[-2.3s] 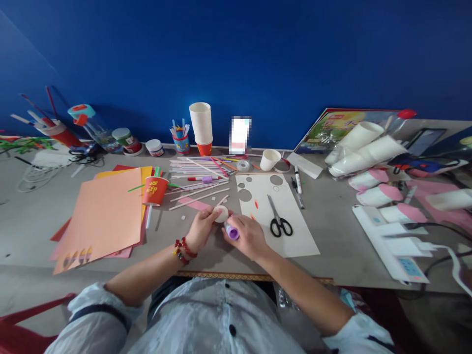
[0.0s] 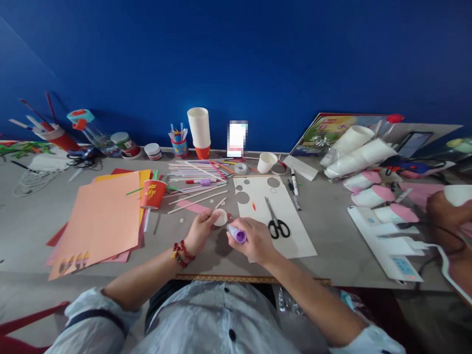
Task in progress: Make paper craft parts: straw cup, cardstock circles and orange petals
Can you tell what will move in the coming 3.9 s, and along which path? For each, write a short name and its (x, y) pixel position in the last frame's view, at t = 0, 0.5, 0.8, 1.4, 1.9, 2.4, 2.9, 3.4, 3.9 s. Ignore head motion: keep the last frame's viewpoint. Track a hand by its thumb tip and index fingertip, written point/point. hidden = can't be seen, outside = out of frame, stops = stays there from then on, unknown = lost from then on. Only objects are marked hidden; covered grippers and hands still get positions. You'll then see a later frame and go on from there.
purple and white glue stick: (237, 233) (238, 235) (267, 206) (233, 181) (220, 182) (222, 181) (232, 188) (246, 187) (245, 192)
white cardstock circle: (220, 217) (218, 216) (217, 212) (197, 189) (199, 187) (200, 187) (210, 192) (216, 213) (225, 215)
purple glue stick cap: (205, 182) (205, 182) (205, 182) (205, 182) (205, 182) (205, 182) (222, 186) (249, 178) (247, 184)
left hand: (223, 211)/(227, 215) (221, 210)/(226, 212) (216, 206)/(221, 207) (200, 185)/(200, 183) (202, 181)/(202, 183) (202, 182)/(204, 183) (213, 187)/(217, 184) (220, 207)/(221, 202) (224, 213)/(226, 211)
right hand: (230, 229)/(232, 228) (232, 232)/(234, 229) (264, 209)/(268, 205) (230, 181)/(231, 179) (218, 183)/(219, 182) (221, 182)/(223, 182) (231, 192)/(230, 189) (245, 191)/(248, 185) (251, 197)/(255, 185)

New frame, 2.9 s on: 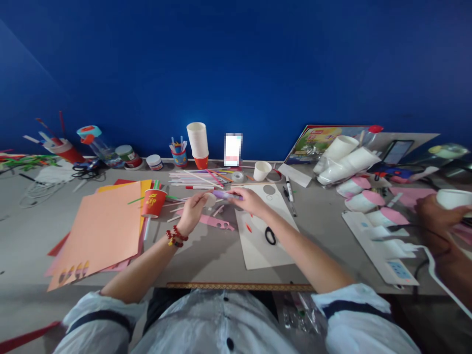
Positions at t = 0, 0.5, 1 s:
purple and white glue stick: (229, 196) (242, 194) (241, 199)
white cardstock circle: (208, 200) (214, 220) (222, 222)
purple glue stick cap: (218, 194) (244, 186) (243, 191)
left hand: (210, 195)/(214, 193) (217, 213)/(218, 209) (221, 219)/(223, 217)
right hand: (228, 199)/(227, 197) (241, 199)/(244, 192) (246, 204)/(250, 192)

